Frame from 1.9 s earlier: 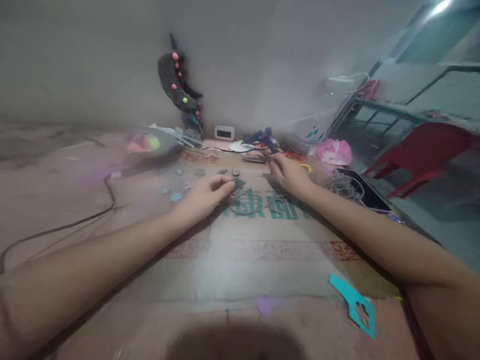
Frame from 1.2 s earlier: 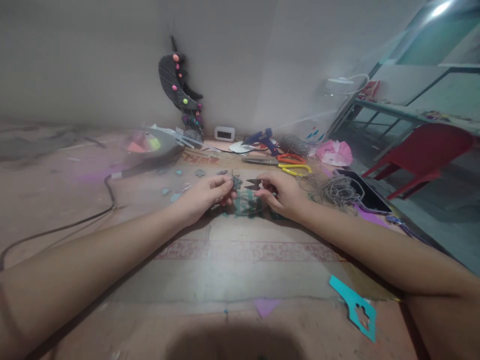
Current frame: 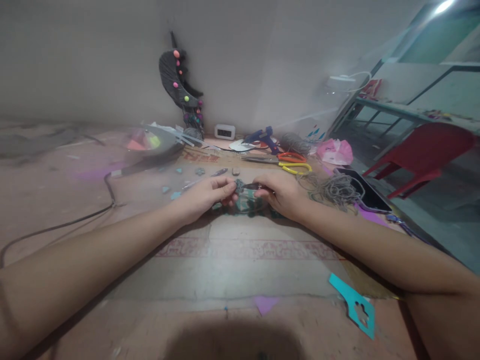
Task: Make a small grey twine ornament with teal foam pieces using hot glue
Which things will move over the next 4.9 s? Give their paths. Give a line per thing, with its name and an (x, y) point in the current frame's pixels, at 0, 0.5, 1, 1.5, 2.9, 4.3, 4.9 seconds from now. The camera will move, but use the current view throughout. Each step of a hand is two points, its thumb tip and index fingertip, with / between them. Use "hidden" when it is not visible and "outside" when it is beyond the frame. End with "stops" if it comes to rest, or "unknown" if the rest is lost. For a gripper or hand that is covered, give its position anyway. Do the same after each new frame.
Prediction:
small metal thread snips: (256, 186) (257, 181) (256, 183) (256, 185) (266, 178) (259, 176) (256, 182)
left hand: (241, 186)/(234, 198) (245, 186)/(237, 194) (243, 185)/(237, 190) (243, 186)/(237, 189) (241, 185)/(238, 195) (245, 186)/(238, 189) (244, 186)/(238, 192)
right hand: (254, 196)/(251, 189) (259, 188)/(251, 182) (260, 189)/(249, 182) (259, 191)/(247, 186) (248, 188)/(253, 187) (257, 180)/(251, 172) (253, 188)/(248, 179)

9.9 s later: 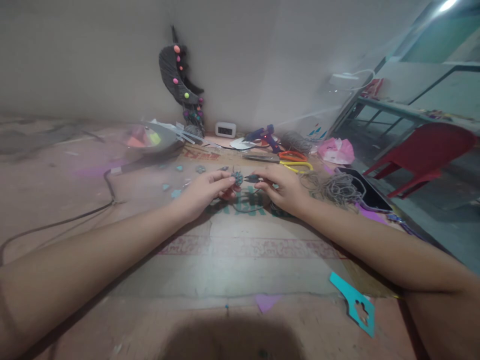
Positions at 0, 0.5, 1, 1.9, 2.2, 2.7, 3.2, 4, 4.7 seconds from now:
small grey twine ornament: (238, 178) (238, 179) (238, 180) (238, 179) (239, 179) (238, 179) (244, 188) (239, 183) (236, 182)
left hand: (239, 179)/(235, 186) (240, 180)/(236, 188) (240, 181)/(236, 189) (239, 181)/(235, 187) (241, 181)/(235, 186) (240, 182)/(234, 184) (244, 191)/(239, 192) (241, 179)/(233, 188) (240, 177)/(233, 183)
right hand: (254, 185)/(250, 177) (253, 186)/(250, 178) (253, 185)/(250, 178) (256, 182)/(253, 172) (254, 184)/(252, 180) (255, 186)/(251, 178) (248, 190)/(248, 192) (255, 182)/(251, 172) (251, 190)/(244, 181)

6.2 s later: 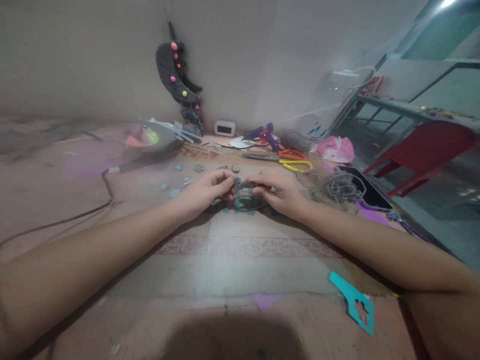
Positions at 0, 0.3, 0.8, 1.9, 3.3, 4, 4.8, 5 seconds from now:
small metal thread snips: (253, 185) (257, 178) (256, 180) (255, 186) (262, 181) (261, 170) (262, 182) (261, 182)
right hand: (251, 193)/(244, 186) (254, 185)/(247, 177) (253, 185)/(245, 179) (251, 191)/(242, 187) (251, 186)/(250, 186) (256, 176)/(252, 171) (252, 186)/(247, 188) (250, 187)/(248, 190)

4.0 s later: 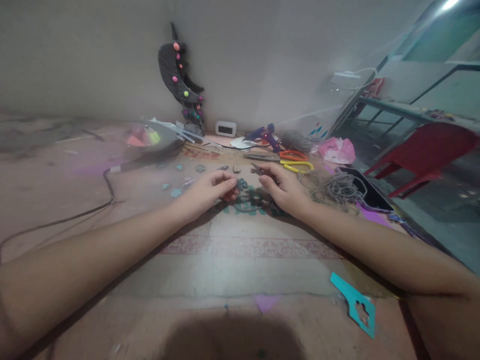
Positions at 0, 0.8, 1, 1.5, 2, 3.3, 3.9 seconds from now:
small metal thread snips: (262, 171) (262, 183) (261, 183) (261, 168) (260, 173) (263, 172) (273, 168)
small grey twine ornament: (241, 185) (245, 186) (245, 186) hidden hidden hidden (200, 168)
left hand: (242, 180)/(236, 187) (244, 187)/(243, 187) (244, 185)/(242, 189) (243, 188)/(239, 195) (236, 190)/(232, 198) (208, 180)/(219, 177) (238, 190)/(238, 196)
right hand: (257, 177)/(252, 171) (253, 186)/(248, 188) (250, 188)/(248, 190) (257, 172)/(253, 172) (255, 177)/(253, 180) (259, 176)/(255, 171) (246, 193)/(237, 176)

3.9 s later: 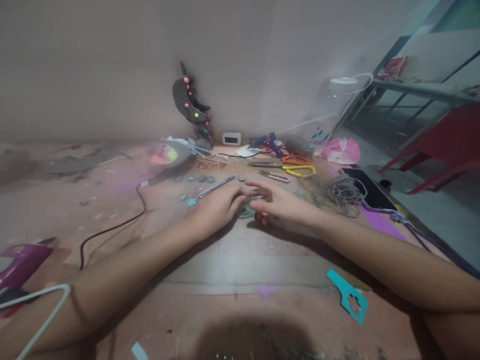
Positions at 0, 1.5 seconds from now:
left hand: (243, 197)/(244, 201) (241, 190)/(247, 181)
right hand: (249, 200)/(243, 184) (257, 185)/(261, 194)

